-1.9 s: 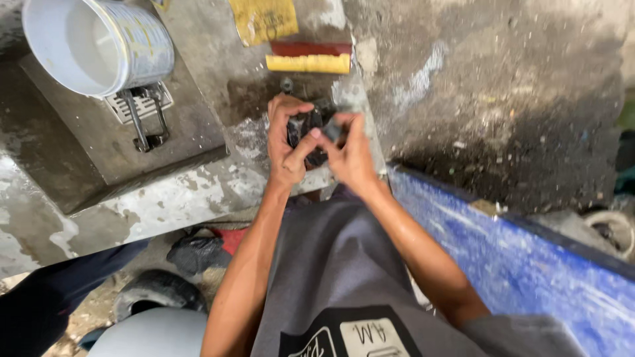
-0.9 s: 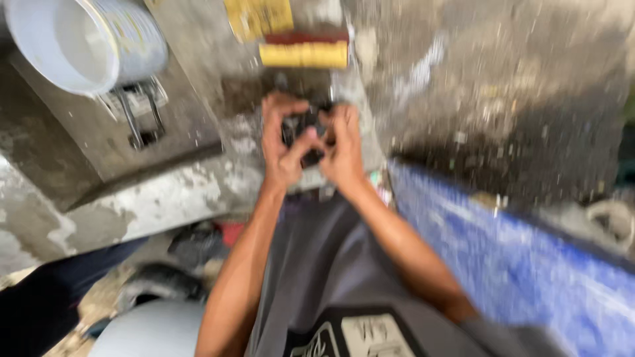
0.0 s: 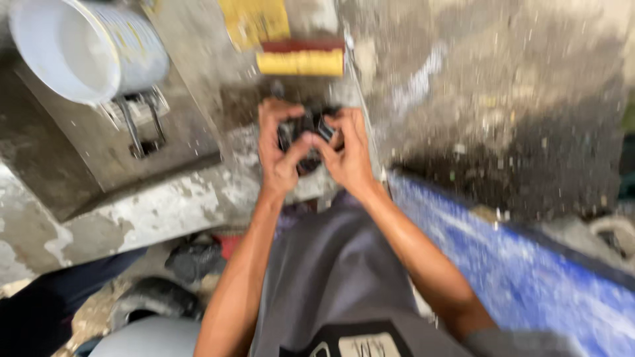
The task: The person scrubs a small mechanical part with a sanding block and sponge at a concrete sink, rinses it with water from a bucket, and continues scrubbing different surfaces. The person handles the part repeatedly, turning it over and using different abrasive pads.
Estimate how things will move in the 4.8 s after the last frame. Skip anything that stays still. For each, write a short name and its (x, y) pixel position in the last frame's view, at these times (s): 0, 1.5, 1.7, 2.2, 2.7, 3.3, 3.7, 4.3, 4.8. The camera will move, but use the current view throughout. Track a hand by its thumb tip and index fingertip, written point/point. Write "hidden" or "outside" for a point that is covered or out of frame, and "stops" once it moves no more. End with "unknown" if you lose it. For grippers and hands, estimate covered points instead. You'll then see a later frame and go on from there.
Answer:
dark metal brake caliper: (300, 137) (299, 142) (300, 140) (300, 141) (303, 132) (288, 139) (270, 143) (270, 141) (245, 149)
folded black and yellow sandpaper: (326, 129) (311, 130) (309, 118) (308, 130) (322, 108) (337, 126) (366, 144) (338, 154) (302, 178)
left hand: (311, 139)/(300, 114) (285, 126)/(294, 112) (286, 122)/(293, 111) (288, 122)/(296, 110) (287, 119)/(294, 107) (276, 159)/(267, 137) (259, 164)/(241, 151) (262, 149)/(252, 149) (282, 180)/(281, 157)
right hand: (308, 136)/(326, 121) (315, 153)/(303, 134) (307, 145)/(317, 134) (305, 150)/(311, 136) (307, 139)/(316, 121) (340, 132)/(342, 118) (358, 137)/(360, 130) (331, 187)/(336, 144) (311, 187)/(302, 173)

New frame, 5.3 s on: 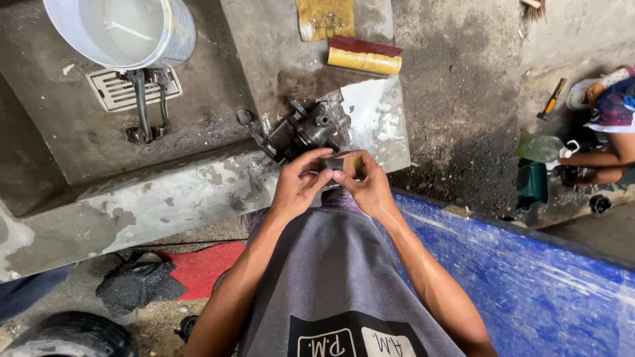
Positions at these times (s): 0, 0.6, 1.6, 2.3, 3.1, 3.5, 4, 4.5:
folded black and yellow sandpaper: (339, 165) (338, 172) (337, 170) (340, 130) (323, 139) (336, 109) (352, 148) (344, 167)
left hand: (332, 174)/(329, 153) (336, 183)/(330, 150) (332, 182)/(326, 149) (326, 156)/(306, 104) (315, 136)/(302, 106) (324, 146)/(300, 113) (322, 164)/(299, 122) (325, 173)/(319, 165)
right hand: (334, 174)/(347, 158) (339, 194)/(344, 154) (333, 182)/(346, 154) (345, 105)/(345, 109) (315, 124)/(322, 112) (328, 113)/(330, 106) (352, 142)/(343, 133) (337, 167)/(347, 149)

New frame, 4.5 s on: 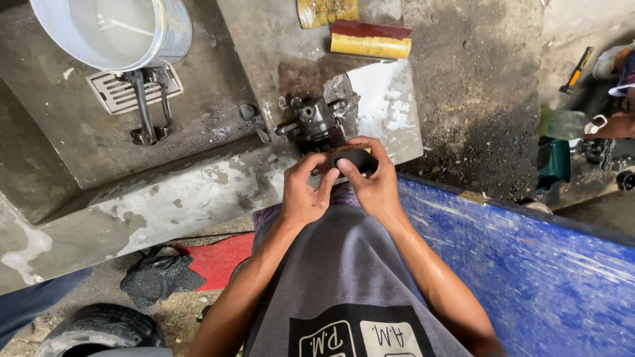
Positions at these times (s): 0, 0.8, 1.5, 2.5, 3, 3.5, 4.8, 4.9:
dark metal brake caliper: (315, 123) (315, 123) (315, 123) (311, 117) (314, 123) (321, 126) (303, 125) (299, 128)
folded black and yellow sandpaper: (353, 160) (349, 157) (342, 164) (333, 97) (338, 119) (344, 105) (334, 122) (326, 110)
left hand: (333, 167)/(326, 159) (329, 161)/(328, 143) (333, 166)/(327, 147) (306, 113)/(306, 92) (313, 117)/(313, 100) (312, 113)/(306, 95) (324, 134)/(285, 113) (326, 137)/(281, 115)
right hand: (346, 160)/(355, 140) (342, 158)/(352, 135) (336, 167)/(339, 147) (320, 103)/(323, 88) (325, 110)/(322, 100) (340, 104)/(339, 95) (310, 116)/(312, 108) (311, 111)/(313, 104)

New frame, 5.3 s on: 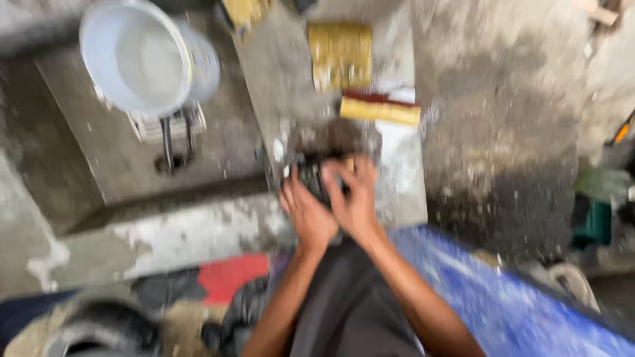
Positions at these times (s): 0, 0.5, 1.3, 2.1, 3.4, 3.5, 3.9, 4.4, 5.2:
dark metal brake caliper: (313, 178) (320, 179) (341, 176) (333, 164) (348, 163) (344, 161) (334, 161) stops
folded black and yellow sandpaper: (342, 176) (351, 162) (381, 162) (343, 185) (385, 181) (371, 172) (356, 173) (359, 165) (381, 139)
left hand: (336, 185)/(293, 163) (349, 195)/(297, 166) (351, 209)/(341, 156) (337, 201)/(326, 151) (349, 198)/(328, 147) (345, 196)/(321, 147) (338, 187)/(310, 145) (342, 192)/(306, 150) (342, 188)/(305, 151)
right hand: (322, 165)/(325, 156) (336, 149)/(337, 147) (364, 168)/(378, 143) (345, 195)/(348, 181) (375, 186)/(383, 177) (373, 182)/(383, 171) (370, 180)/(365, 169) (368, 163)/(371, 148) (371, 152)/(379, 133)

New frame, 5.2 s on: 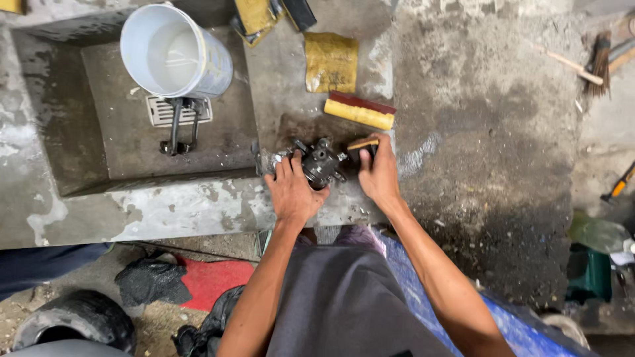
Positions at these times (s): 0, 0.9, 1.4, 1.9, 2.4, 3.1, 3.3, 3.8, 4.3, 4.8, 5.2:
folded black and yellow sandpaper: (364, 147) (345, 155) (346, 156) (338, 166) (329, 184) (399, 201) (388, 205) (411, 227) (405, 230) (477, 228) (417, 200)
left hand: (327, 191)/(296, 152) (322, 193)/(295, 155) (325, 190)/(294, 152) (314, 193)/(295, 154) (323, 187)/(292, 153) (324, 178)/(305, 154) (366, 208)/(357, 185) (400, 233)/(404, 208) (394, 225)/(399, 219) (323, 177)/(332, 133) (322, 183)/(313, 141)
right hand: (354, 158)/(362, 141) (342, 166)/(351, 153) (345, 158)/(357, 148) (336, 166)/(343, 154) (334, 186)/(340, 172) (401, 202)/(401, 193) (402, 207)/(407, 200) (414, 222)/(415, 211) (407, 250)/(416, 231) (476, 222)/(497, 204) (430, 200)/(425, 186)

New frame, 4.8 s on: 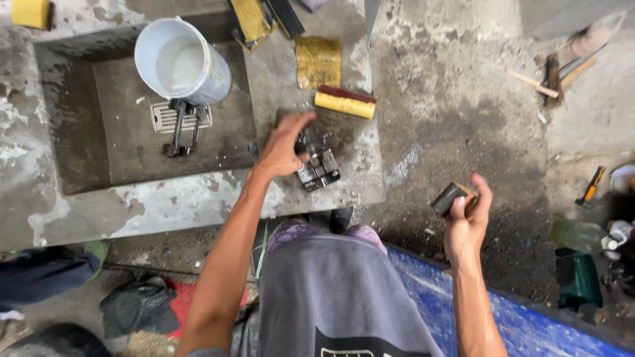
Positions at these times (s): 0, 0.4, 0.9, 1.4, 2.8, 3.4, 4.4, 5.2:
folded black and yellow sandpaper: (453, 200) (400, 182) (329, 155) (309, 136) (306, 135) (311, 140) (317, 154) (328, 153)
left hand: (314, 167)/(321, 125) (314, 174)/(305, 136) (320, 177)/(296, 147) (325, 183)/(299, 145) (330, 184)/(295, 139) (330, 184)/(296, 138) (328, 186)/(295, 141) (330, 178)/(308, 148)
right hand: (452, 194)/(467, 177) (411, 181)/(405, 169) (322, 159)/(341, 141) (304, 142)/(317, 128) (302, 136)/(309, 122) (307, 142)/(312, 128) (314, 158)/(304, 145) (320, 153)/(328, 127)

